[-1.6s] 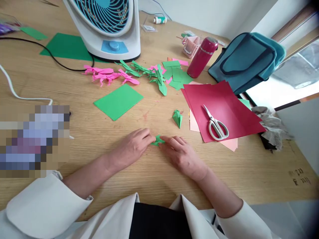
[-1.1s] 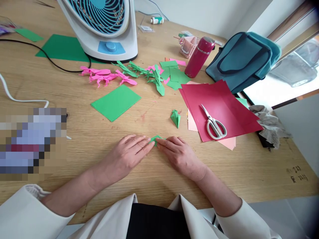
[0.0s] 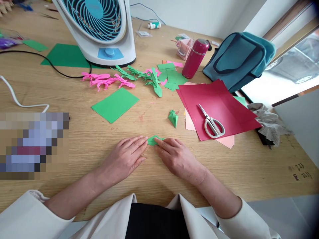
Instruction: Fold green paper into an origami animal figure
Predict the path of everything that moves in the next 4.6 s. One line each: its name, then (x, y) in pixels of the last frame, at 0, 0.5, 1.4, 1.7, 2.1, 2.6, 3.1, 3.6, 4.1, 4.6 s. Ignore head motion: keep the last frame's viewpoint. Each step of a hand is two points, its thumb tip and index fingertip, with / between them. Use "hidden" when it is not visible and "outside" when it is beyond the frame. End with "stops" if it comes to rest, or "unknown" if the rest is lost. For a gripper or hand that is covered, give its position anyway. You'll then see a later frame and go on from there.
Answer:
green folded paper origami figure: (153, 140) (154, 140) (163, 131) (162, 131) (156, 128) (156, 131) (152, 128) (157, 129) (155, 127) (156, 124)
left hand: (144, 154)/(150, 145) (143, 157)/(149, 143) (160, 137)/(158, 137) (167, 137)/(160, 137) (159, 131)/(154, 133) (159, 131)/(152, 135) (155, 126)/(147, 131) (160, 131)/(152, 135) (159, 127)/(151, 132) (162, 133)/(159, 134)
right hand: (160, 156)/(155, 149) (160, 156)/(155, 149) (179, 139)/(173, 136) (166, 135)/(167, 141) (159, 130)/(165, 139) (159, 133)/(164, 141) (154, 140)/(158, 146) (153, 138)/(157, 146) (153, 141)/(158, 149) (154, 137)/(160, 145)

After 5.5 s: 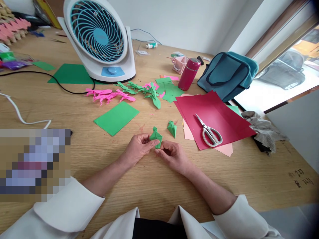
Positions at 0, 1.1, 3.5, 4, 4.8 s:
green folded paper origami figure: (156, 138) (156, 139) (153, 144) (161, 146) (159, 145)
left hand: (162, 142)/(156, 145) (164, 148)/(157, 140) (153, 140)/(158, 156) (157, 146)/(148, 165) (159, 143)/(157, 147)

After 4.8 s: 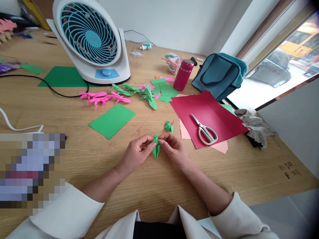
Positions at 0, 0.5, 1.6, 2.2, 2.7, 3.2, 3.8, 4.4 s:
green folded paper origami figure: (156, 146) (153, 143) (155, 149) (153, 149) stops
left hand: (156, 144)/(154, 148) (153, 141)/(153, 144) (153, 144)/(156, 138) (154, 141)/(151, 141) (155, 141)/(153, 141) (156, 144)/(153, 144) (155, 144)/(151, 143) (154, 148)/(156, 141)
right hand: (159, 140)/(160, 140) (154, 148)/(156, 147) (159, 140)/(157, 143) (159, 145)/(158, 147) (157, 148)/(157, 143) (155, 148)/(157, 144) (162, 147)/(155, 144) (165, 145)/(160, 149)

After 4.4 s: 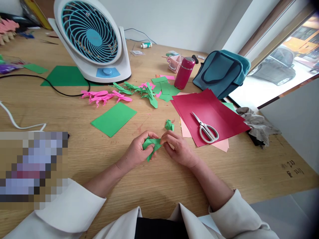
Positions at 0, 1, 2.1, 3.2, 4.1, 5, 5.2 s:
green folded paper origami figure: (152, 146) (155, 146) (160, 146) (152, 143) (150, 141) (149, 140) (151, 145)
left hand: (155, 146)/(157, 139) (156, 147)/(162, 139) (157, 147)/(157, 148) (153, 142)/(154, 145) (152, 144)/(164, 141) (151, 143)/(164, 141) (152, 142)/(161, 142)
right hand: (166, 143)/(161, 146) (168, 143)/(163, 145) (163, 145)/(164, 149) (161, 143)/(161, 143) (160, 143)/(159, 145) stops

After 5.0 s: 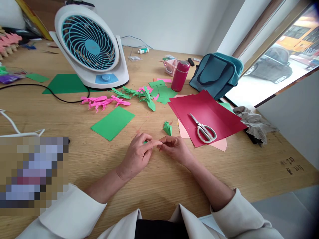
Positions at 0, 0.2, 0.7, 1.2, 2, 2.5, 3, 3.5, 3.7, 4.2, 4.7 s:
green folded paper origami figure: (148, 143) (150, 147) (148, 146) (150, 146) (151, 145) (151, 149) (156, 145) (158, 145) stops
left hand: (149, 145)/(162, 143) (150, 144)/(159, 144) (152, 144)/(155, 145) (153, 145)/(157, 144) (154, 141)/(151, 140) (157, 145)/(154, 143) (153, 142)/(157, 141) (154, 145)/(158, 142) (154, 145)/(158, 144) (154, 146)/(156, 149) (152, 143)/(154, 146)
right hand: (157, 145)/(156, 147) (156, 146)/(154, 146) (160, 143)/(154, 144) (162, 143)/(156, 144) (155, 147)/(156, 142) (156, 145)/(158, 145) (160, 140)/(162, 142) (161, 140)/(163, 143) (160, 142)/(161, 144) (158, 143)/(160, 148) (161, 139)/(164, 142)

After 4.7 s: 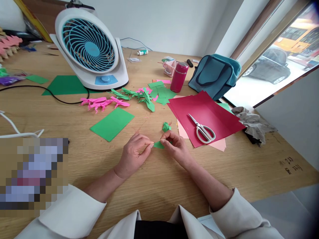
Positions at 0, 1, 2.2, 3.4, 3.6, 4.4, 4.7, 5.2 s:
left hand: (151, 144)/(153, 146) (150, 143)/(151, 146) (154, 146)/(153, 137) (156, 149)/(157, 137) (158, 153)/(156, 135) (152, 149)/(157, 140) (152, 147)/(157, 141) (152, 147)/(157, 143)
right hand: (160, 139)/(163, 142) (160, 140)/(163, 143) (160, 141)/(160, 132) (161, 142)/(161, 139) (161, 142)/(161, 139) (159, 142)/(159, 143) (158, 140)/(161, 147) (159, 139)/(163, 144)

